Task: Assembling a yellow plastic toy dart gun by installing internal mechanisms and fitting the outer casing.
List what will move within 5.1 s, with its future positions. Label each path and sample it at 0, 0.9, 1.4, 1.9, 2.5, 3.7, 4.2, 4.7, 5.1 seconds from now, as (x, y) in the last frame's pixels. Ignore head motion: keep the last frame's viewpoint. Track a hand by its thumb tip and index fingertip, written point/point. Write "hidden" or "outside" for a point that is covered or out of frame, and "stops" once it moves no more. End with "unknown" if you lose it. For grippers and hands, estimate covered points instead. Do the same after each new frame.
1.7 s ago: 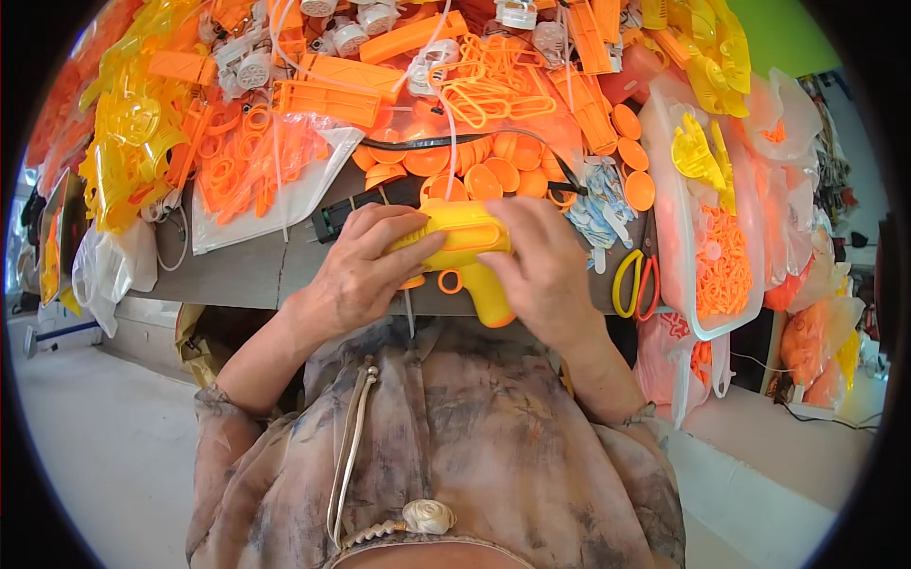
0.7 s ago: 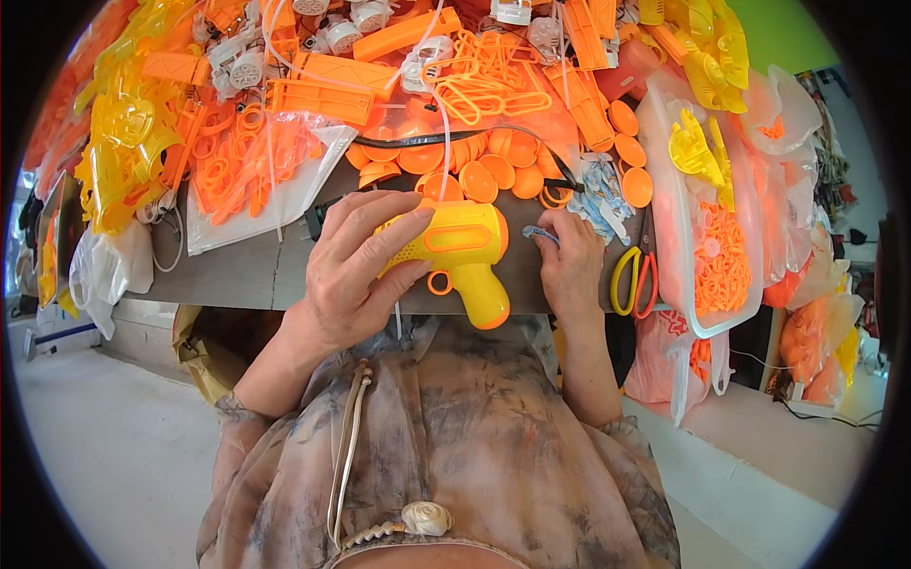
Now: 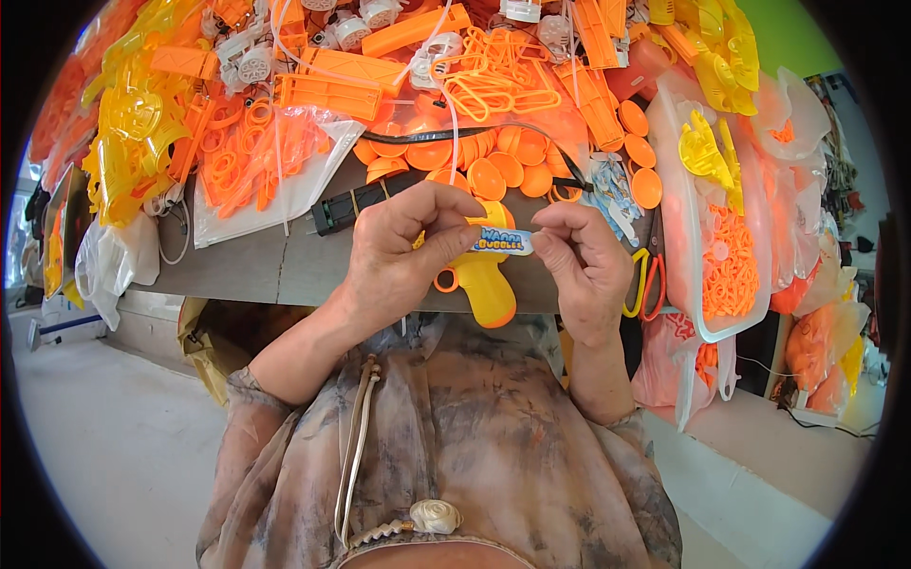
assembled yellow toy gun: (477, 265) (477, 265) (461, 243) (458, 245) (459, 246) (460, 251) (416, 344) (301, 358) (256, 349)
blue logo sticker: (500, 240) (496, 229) (520, 225) (473, 233) (468, 237) (467, 252) (374, 321) (304, 375) hidden
left hand: (475, 233)/(476, 213) (480, 222)/(475, 197) (420, 267)/(437, 237) unknown
right hand: (527, 240)/(536, 219) (509, 252)/(529, 231) (535, 238)/(547, 213) (493, 242)/(500, 200) (483, 247)/(496, 207) (495, 239)/(500, 202) (422, 378)/(407, 318) (324, 377)/(292, 313) (389, 331)/(367, 293)

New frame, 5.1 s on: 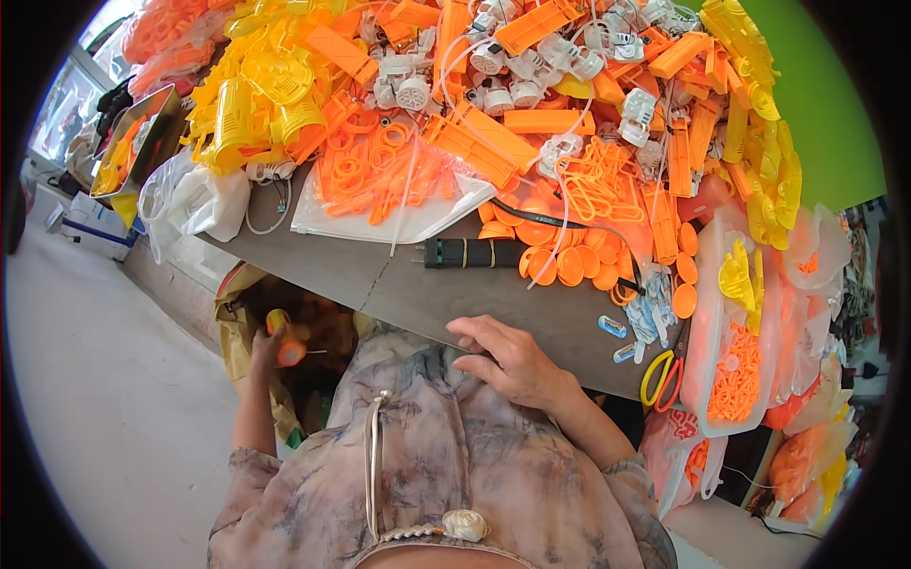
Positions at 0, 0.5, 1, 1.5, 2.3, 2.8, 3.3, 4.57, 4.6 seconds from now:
yellow gun casing half: (736, 276) (736, 276) (736, 276) (761, 295) (525, 322) (535, 305) stops
white motor mechanism with tube: (559, 154) (559, 154) (559, 154) (559, 154) (559, 154) (559, 154) (549, 151) (631, 74) (632, 71)
left hand: (286, 325)/(275, 325) (261, 117)/(252, 99) (514, 317)/(524, 300) (514, 333)/(523, 294) (522, 310)/(535, 285) (506, 302)/(512, 278) (502, 333)/(511, 310) (639, 105)/(644, 40) (643, 104)/(650, 33)
right hand: (459, 367)/(454, 329) (481, 364)/(476, 335) (766, 290)/(774, 276) (753, 338)/(758, 324) (568, 341)/(557, 319) (596, 216)/(594, 201) (564, 163)/(568, 148) (675, 103)/(661, 80) (678, 98)/(662, 74)

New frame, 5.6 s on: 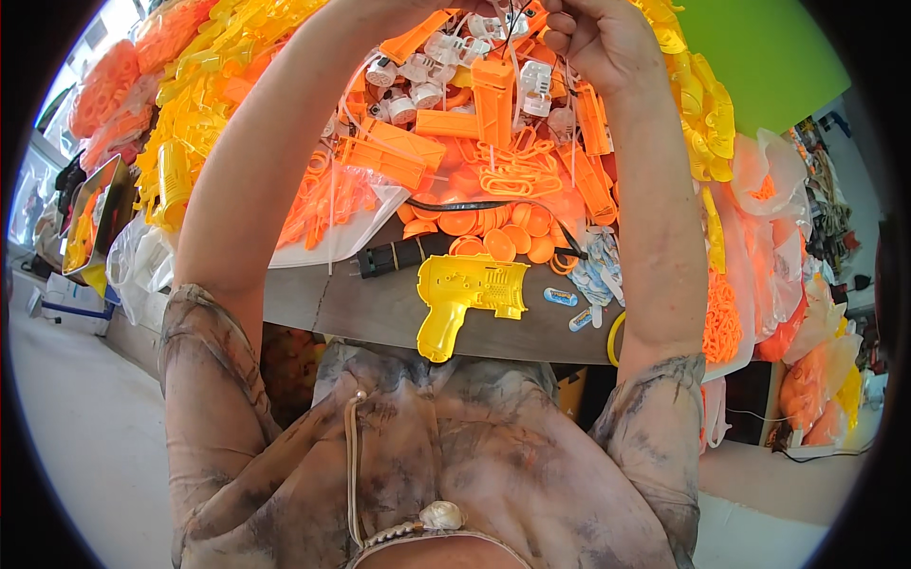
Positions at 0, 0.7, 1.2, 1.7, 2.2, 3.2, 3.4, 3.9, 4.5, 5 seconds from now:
yellow gun casing half: (464, 292) (464, 292) (464, 292) (464, 292) (467, 319) (472, 316) (471, 315) (473, 318) (481, 290) (481, 290)
white motor mechanism with tube: hidden hidden (499, 255) (482, 265) (485, 261) (489, 258) (489, 256) (493, 259) (512, 251) (516, 270)
orange battery compartment: (492, 100) (503, 63) (466, 173) (468, 191) stops
left hand: outside outside (476, 268)/(483, 232) (486, 291)/(478, 266) (492, 288)/(480, 267) (494, 285)/(487, 262) (496, 282)/(486, 261) (494, 284)/(485, 262) (504, 277)/(489, 254) (504, 290)/(491, 263)
right hand: outside outside (498, 282)/(483, 273) (500, 295)/(504, 300) (500, 291)/(509, 298) (501, 285)/(514, 294) (497, 287)/(509, 294) (500, 286)/(509, 282) (507, 307)/(519, 289) (497, 323)/(496, 294)

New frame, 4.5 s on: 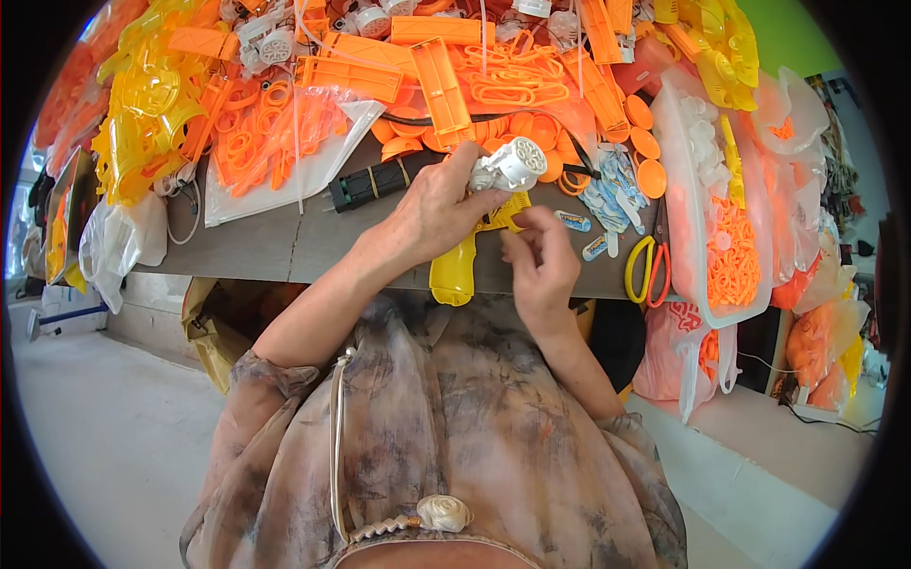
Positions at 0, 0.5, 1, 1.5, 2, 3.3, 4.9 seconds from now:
yellow gun casing half: (461, 252) (461, 252) (461, 252) (461, 252) (461, 252) (461, 252) (464, 229)
white motor mechanism with tube: (508, 168) (515, 190) (523, 177) (527, 173) (528, 182) (494, 202) hidden
orange battery compartment: (441, 91) (441, 91) (441, 91) (441, 91) (457, 160) (419, 209) (420, 254)
left hand: (501, 198)/(481, 172) (502, 213)/(484, 183) (483, 224)/(480, 177) (417, 178)/(457, 150) (434, 164)/(449, 138) (428, 223)/(420, 194) (426, 219)/(429, 185)
right hand: (507, 234)/(520, 212) (496, 252)/(493, 219) (530, 188)/(546, 152) (547, 174)/(553, 149) (558, 183)/(554, 161) (504, 214)/(522, 190) unknown

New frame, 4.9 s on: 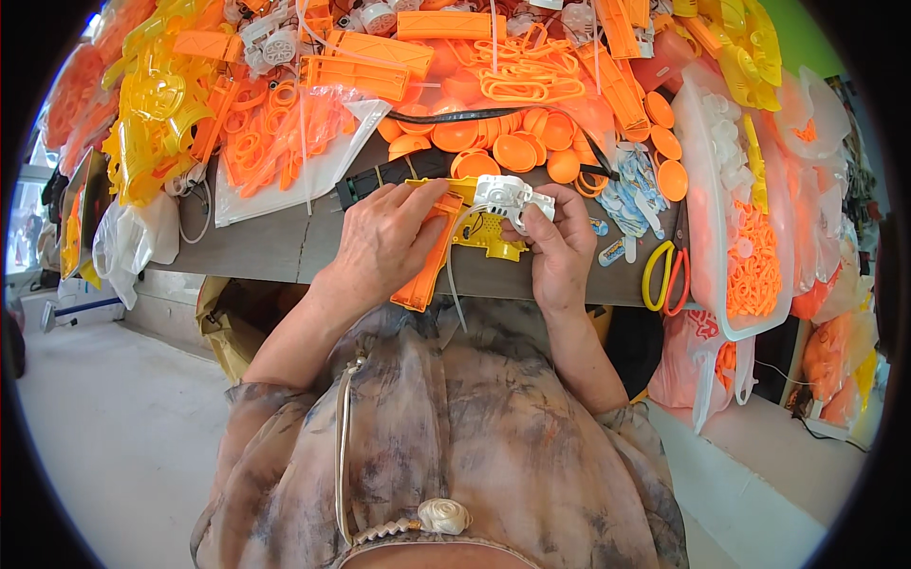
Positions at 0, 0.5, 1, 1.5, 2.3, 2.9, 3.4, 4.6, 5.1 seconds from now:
yellow gun casing half: (478, 230) (479, 228) (478, 228) (475, 232) (473, 230) (471, 235) (468, 222) (464, 241) (455, 232)
white motor mechanism with tube: hidden hidden hidden (509, 200) (506, 203) (509, 204) (510, 190) (503, 194) (491, 194)
orange battery compartment: (428, 259) (429, 256) (428, 259) (427, 263) (425, 257) (427, 267) (429, 250) (427, 309) (418, 277)
left hand: (439, 220)/(442, 185) (441, 212)/(442, 185) (443, 215)/(442, 194) (443, 218)/(443, 198) (440, 211)/(442, 186) (445, 221)/(442, 195) (445, 211)/(449, 173) (483, 230)/(473, 200) (451, 213)/(444, 197)

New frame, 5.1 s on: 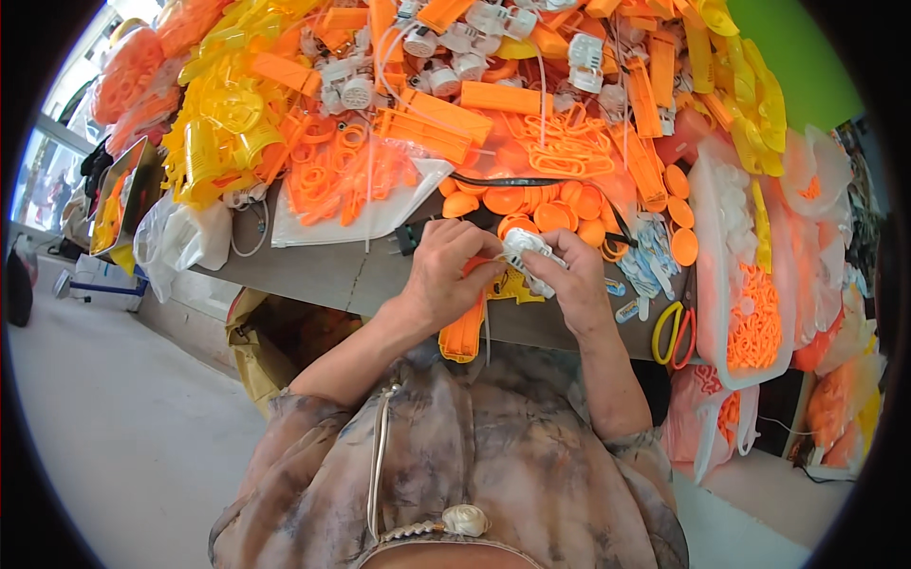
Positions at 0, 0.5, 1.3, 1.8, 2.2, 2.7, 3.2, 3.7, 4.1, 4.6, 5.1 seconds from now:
yellow gun casing half: (505, 286) (516, 291) (507, 302) (505, 304) (504, 306) (515, 295) (521, 262) (518, 247) (516, 246) (507, 260) (543, 290)
white motor mechanism with tube: (531, 256) (529, 256) (542, 272) (526, 282) (524, 288) (503, 263) (516, 229) (509, 215) (512, 213) (509, 222) (563, 266)
orange battery compartment: (464, 321) (464, 343) (465, 335) (472, 339) (470, 337) (454, 316) (464, 301) (467, 299) (464, 299) (462, 305) (470, 330)
left hand: (496, 269)/(493, 254) (500, 278)/(501, 272) (507, 280)/(532, 256) (492, 286)/(525, 247) (488, 285)/(523, 250) (474, 259)/(497, 225) (492, 252)/(513, 206) (490, 240)/(509, 192) (492, 244)/(511, 192) (483, 251)/(508, 200) (535, 279)/(561, 247)
right hand: (526, 256)/(527, 249) (522, 259)/(525, 252) (515, 269)/(522, 258) (556, 301)/(565, 232) (535, 320)/(529, 247) (516, 323)/(535, 239) (518, 283)/(538, 196) (517, 268)/(540, 185) (510, 267)/(544, 183) (496, 282)/(544, 192) (543, 308)/(573, 234)

